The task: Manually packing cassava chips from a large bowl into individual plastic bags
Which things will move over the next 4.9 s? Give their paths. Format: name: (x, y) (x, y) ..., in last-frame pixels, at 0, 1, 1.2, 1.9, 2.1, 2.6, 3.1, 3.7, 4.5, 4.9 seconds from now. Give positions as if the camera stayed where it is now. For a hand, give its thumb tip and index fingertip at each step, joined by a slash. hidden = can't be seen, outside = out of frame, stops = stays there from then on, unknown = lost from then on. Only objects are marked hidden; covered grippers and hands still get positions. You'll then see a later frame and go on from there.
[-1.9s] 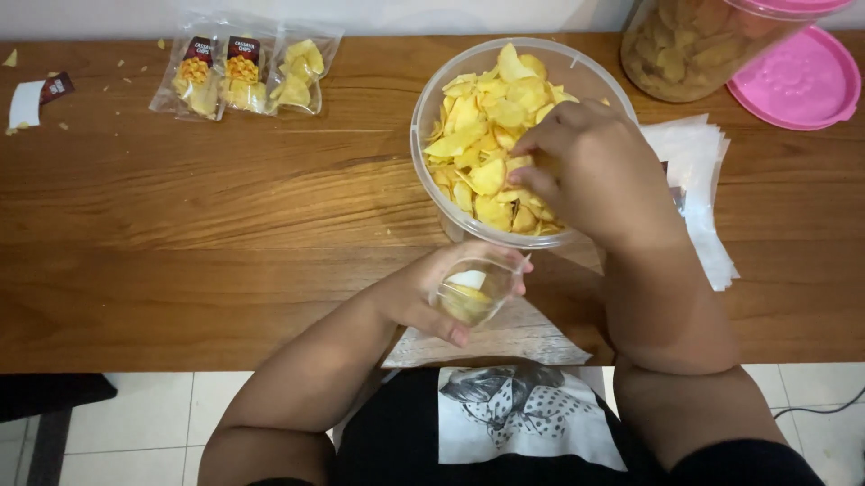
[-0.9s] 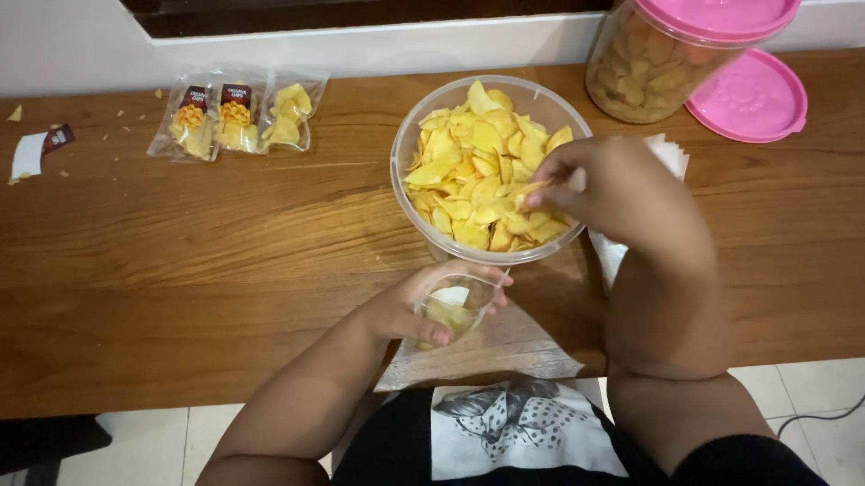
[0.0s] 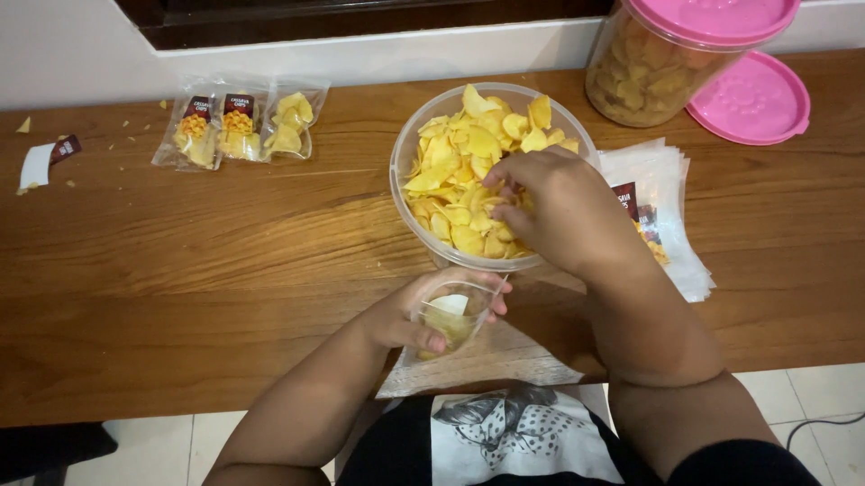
clear plastic bag of chips: (450, 316) (445, 320) (446, 321) (447, 308) (445, 313) (497, 313) (461, 316) stops
small yellow cassava chip: hidden hidden hidden hidden hidden hidden hidden hidden (455, 286) (464, 303)
left hand: (443, 355)/(502, 278) (441, 339)/(492, 282) (443, 338)/(491, 284) (456, 344)/(484, 290) (453, 342)/(483, 286) (481, 368)/(510, 303) (474, 350)/(505, 307) (465, 364)/(499, 280) (459, 343)/(500, 275) (457, 344)/(493, 285)
right hand: (502, 217)/(495, 187) (455, 287)/(452, 280) (457, 288)/(453, 278) (485, 255)/(467, 257) (473, 361)/(454, 282) (528, 325)/(533, 300) (475, 333)/(471, 288) (494, 213)/(490, 197) (461, 285)/(462, 283) (467, 296)/(472, 295)

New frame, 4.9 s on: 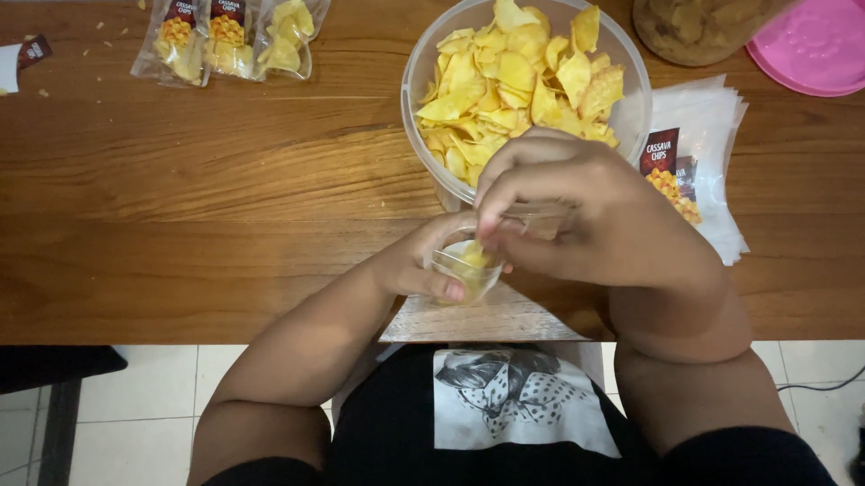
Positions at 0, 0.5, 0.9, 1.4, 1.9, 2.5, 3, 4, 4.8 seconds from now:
yellow cassava chip: hidden hidden hidden hidden (511, 120) (474, 211) (458, 239) (473, 253) (471, 263)
left hand: (463, 296)/(507, 234) (465, 298)/(521, 235) (464, 309)/(519, 240) (466, 306)/(520, 241) (459, 301)/(514, 233) (459, 297)/(506, 234) (459, 294)/(517, 215) (462, 297)/(518, 228) (457, 310)/(518, 236)
right hand: (480, 245)/(486, 243) (521, 109)/(520, 101) (498, 133)/(472, 84) (537, 118)/(513, 87) (521, 119)/(510, 114) (484, 210)/(466, 201) (480, 226)/(448, 220) (559, 94)/(560, 97) (541, 103)/(521, 111)

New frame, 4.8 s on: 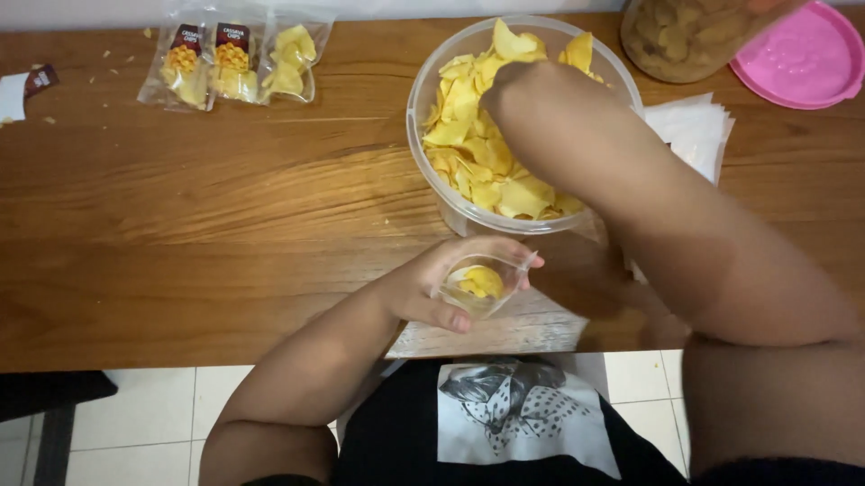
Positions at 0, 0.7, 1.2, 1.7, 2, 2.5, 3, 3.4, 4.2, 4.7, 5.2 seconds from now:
yellow cassava chip: hidden hidden hidden (533, 130) (489, 247) hidden hidden hidden hidden hidden hidden
round yellow cassava chip: hidden hidden hidden hidden hidden hidden hidden (455, 154) (535, 165) (486, 277) (488, 284)
left hand: (470, 327)/(526, 254) (472, 325)/(530, 255) (469, 318)/(529, 252) (463, 310)/(522, 247) (462, 307)/(508, 263) (469, 311)/(525, 250) (468, 326)/(531, 262) (466, 325)/(529, 259) (466, 317)/(526, 252) (465, 318)/(516, 254) (464, 322)/(525, 259)
right hand: (542, 125)/(523, 133) (489, 123)/(513, 130) (543, 132)/(579, 162) (527, 138)/(535, 142) (490, 262)/(479, 221) (499, 224)/(503, 209) (467, 185)/(435, 167) (463, 171)/(463, 153) (541, 153)/(527, 141) (480, 244)/(475, 264) (485, 192)/(473, 171)

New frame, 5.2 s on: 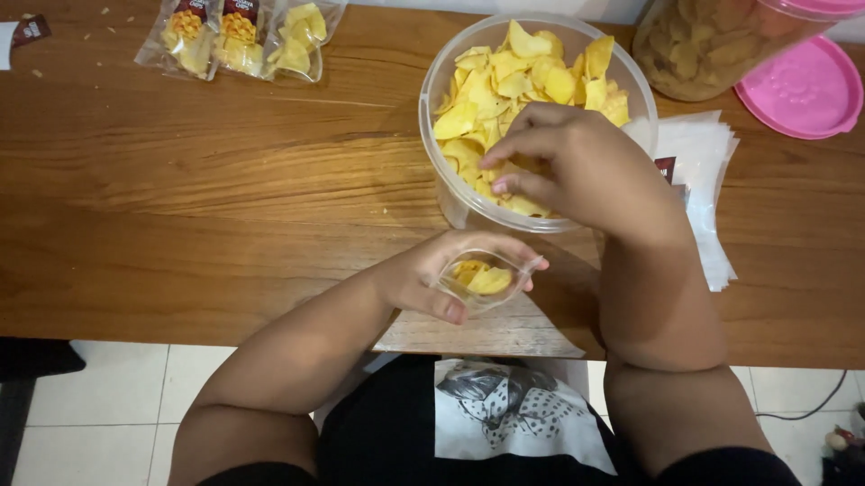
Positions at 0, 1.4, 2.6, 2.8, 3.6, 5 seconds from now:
clear plastic bag of chips: (481, 279) (471, 273) (454, 293) (456, 291) (606, 216) (530, 241)
left hand: (465, 317)/(531, 258) (458, 295)/(526, 243) (447, 294)/(497, 262) (441, 291)/(504, 268) (618, 285)/(623, 197) (547, 169)/(526, 188)
right hand: (494, 187)/(483, 165) (526, 177)/(529, 144) (464, 333)/(448, 259) (476, 326)/(446, 251) (778, 273)/(747, 151) (537, 202)/(568, 179)

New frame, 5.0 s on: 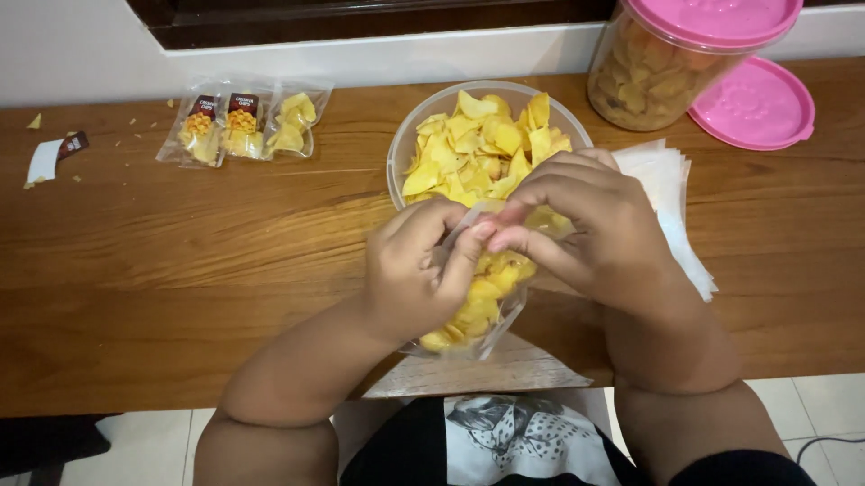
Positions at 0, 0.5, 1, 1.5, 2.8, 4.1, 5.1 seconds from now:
clear plastic bag of chips: (480, 283) (479, 275) (477, 277) (462, 269) outside (280, 101) (226, 101)
clear plastic packet of chips: (292, 121) (292, 121) (292, 121) (292, 121) (292, 121) (249, 104) (209, 111)
left hand: (482, 222)/(470, 239) (473, 219)/(461, 233) (468, 213)/(454, 236) (450, 204)/(438, 219) (198, 168)/(211, 189) (302, 169)/(298, 132) (290, 166)/(277, 142)
right hand: (482, 250)/(506, 227) (481, 252)/(505, 219) (476, 228)/(545, 242) (503, 243)/(521, 240) (319, 315)/(328, 260) (357, 114)/(357, 82) (301, 152)/(303, 111)

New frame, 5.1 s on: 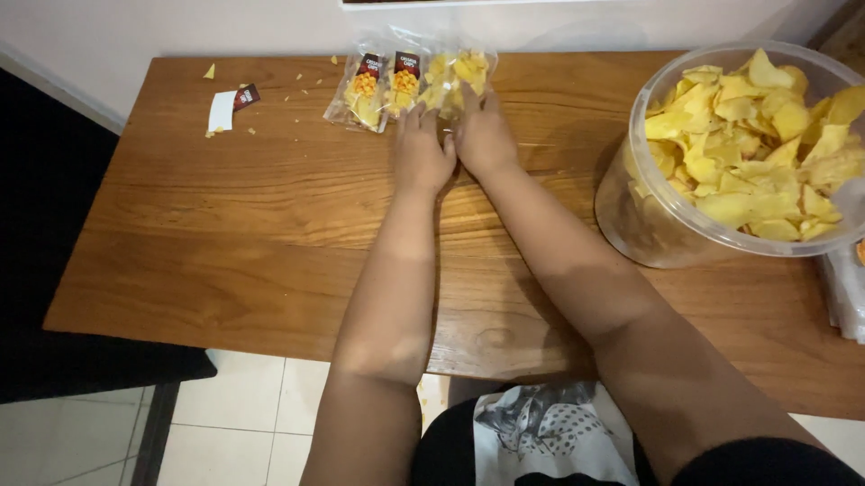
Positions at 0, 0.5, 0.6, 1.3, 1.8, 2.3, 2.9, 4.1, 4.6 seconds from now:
clear plastic bag of chips: (472, 73) (494, 91) stops
empty clear plastic bag with label: (847, 277) (847, 277) (847, 277) (659, 165) (732, 181) outside outside (827, 205) outside
clear plastic packet of chips: (439, 81) (450, 95) (449, 103) stops
left hand: (446, 138)/(435, 112) (418, 144)/(419, 99) (389, 152)/(396, 124) (648, 230)/(594, 177) (681, 197)/(677, 179) outside outside (837, 195)/outside (837, 195)/(782, 84)
right hand: (458, 124)/(466, 80) (446, 129)/(466, 76) (442, 176)/(436, 155) (686, 140)/(706, 119) (736, 127)/(752, 104) outside outside/(842, 312) outside/(849, 192) (659, 363)/(786, 154)

